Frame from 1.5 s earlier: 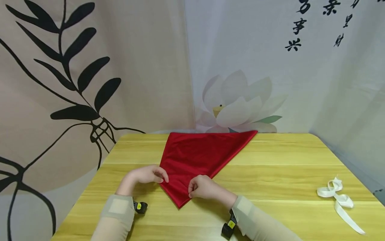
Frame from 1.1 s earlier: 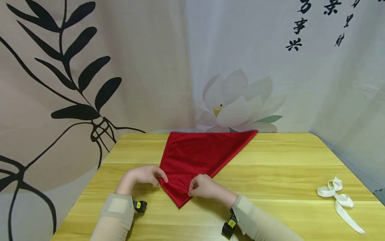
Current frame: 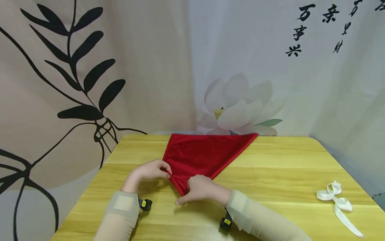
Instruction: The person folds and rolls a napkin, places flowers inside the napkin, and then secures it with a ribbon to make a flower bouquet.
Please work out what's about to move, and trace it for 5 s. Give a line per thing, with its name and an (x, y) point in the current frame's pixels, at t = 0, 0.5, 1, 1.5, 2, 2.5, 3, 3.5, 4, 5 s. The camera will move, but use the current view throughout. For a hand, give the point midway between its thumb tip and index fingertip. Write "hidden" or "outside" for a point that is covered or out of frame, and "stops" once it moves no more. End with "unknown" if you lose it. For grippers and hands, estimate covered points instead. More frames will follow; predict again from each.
left hand: (166, 177) (169, 172) (173, 168) (178, 167) (182, 168) (184, 168) (182, 165) (175, 163) (173, 164) (181, 178)
right hand: (182, 199) (190, 192) (191, 186) (190, 184) (198, 182) (199, 183) (191, 187) (191, 190) (192, 190) (195, 184)

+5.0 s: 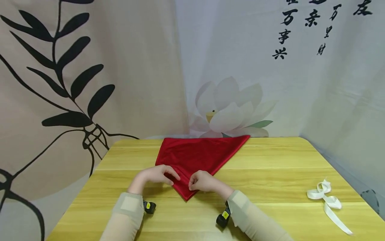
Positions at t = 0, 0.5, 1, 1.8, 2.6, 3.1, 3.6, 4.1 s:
left hand: (173, 182) (172, 185) (171, 182) (172, 179) (174, 180) (176, 183) (176, 176) (177, 171)
right hand: (187, 188) (187, 188) (185, 187) (186, 191) (188, 191) (189, 190) (193, 184) (195, 183)

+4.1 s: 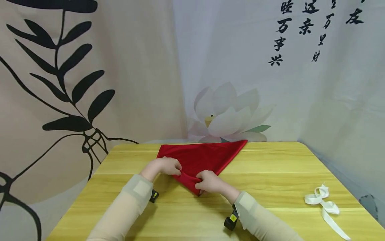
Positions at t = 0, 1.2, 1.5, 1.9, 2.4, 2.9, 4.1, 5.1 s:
left hand: (175, 175) (186, 171) (188, 171) (186, 166) (183, 170) (182, 172) unknown
right hand: (193, 186) (199, 181) (200, 180) (200, 179) (196, 182) (194, 185) (196, 191) (196, 191)

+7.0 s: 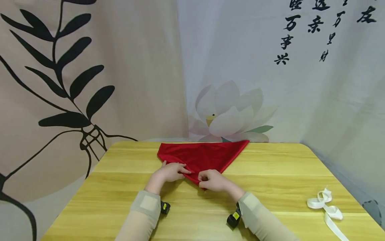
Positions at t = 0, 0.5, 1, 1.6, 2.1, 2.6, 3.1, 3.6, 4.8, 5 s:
left hand: (184, 174) (184, 174) (183, 174) (177, 171) (178, 170) (178, 166) (181, 164) (183, 161) (180, 155) (182, 157)
right hand: (198, 184) (198, 182) (196, 184) (195, 185) (197, 184) (201, 182) (204, 180) (207, 178) stops

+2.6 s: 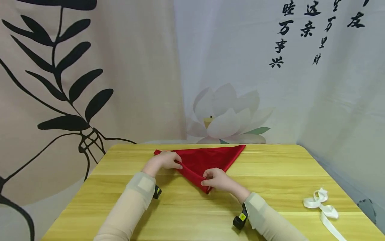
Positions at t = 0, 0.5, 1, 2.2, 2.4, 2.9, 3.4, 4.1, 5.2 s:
left hand: (177, 168) (180, 165) (181, 162) (179, 157) (180, 159) (184, 166) stops
right hand: (199, 183) (202, 181) (205, 180) (207, 179) (207, 179) (208, 180) (210, 180) (207, 181) (204, 191)

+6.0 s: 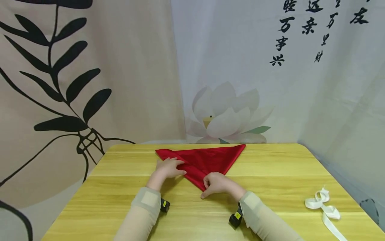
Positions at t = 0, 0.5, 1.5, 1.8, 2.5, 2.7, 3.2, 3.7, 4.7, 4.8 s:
left hand: (182, 167) (185, 174) (187, 171) (189, 171) (188, 171) (189, 171) (190, 172) (187, 173) stops
right hand: (202, 193) (202, 189) (203, 184) (203, 183) (204, 184) (205, 183) (205, 184) (204, 186) (208, 183) (208, 183)

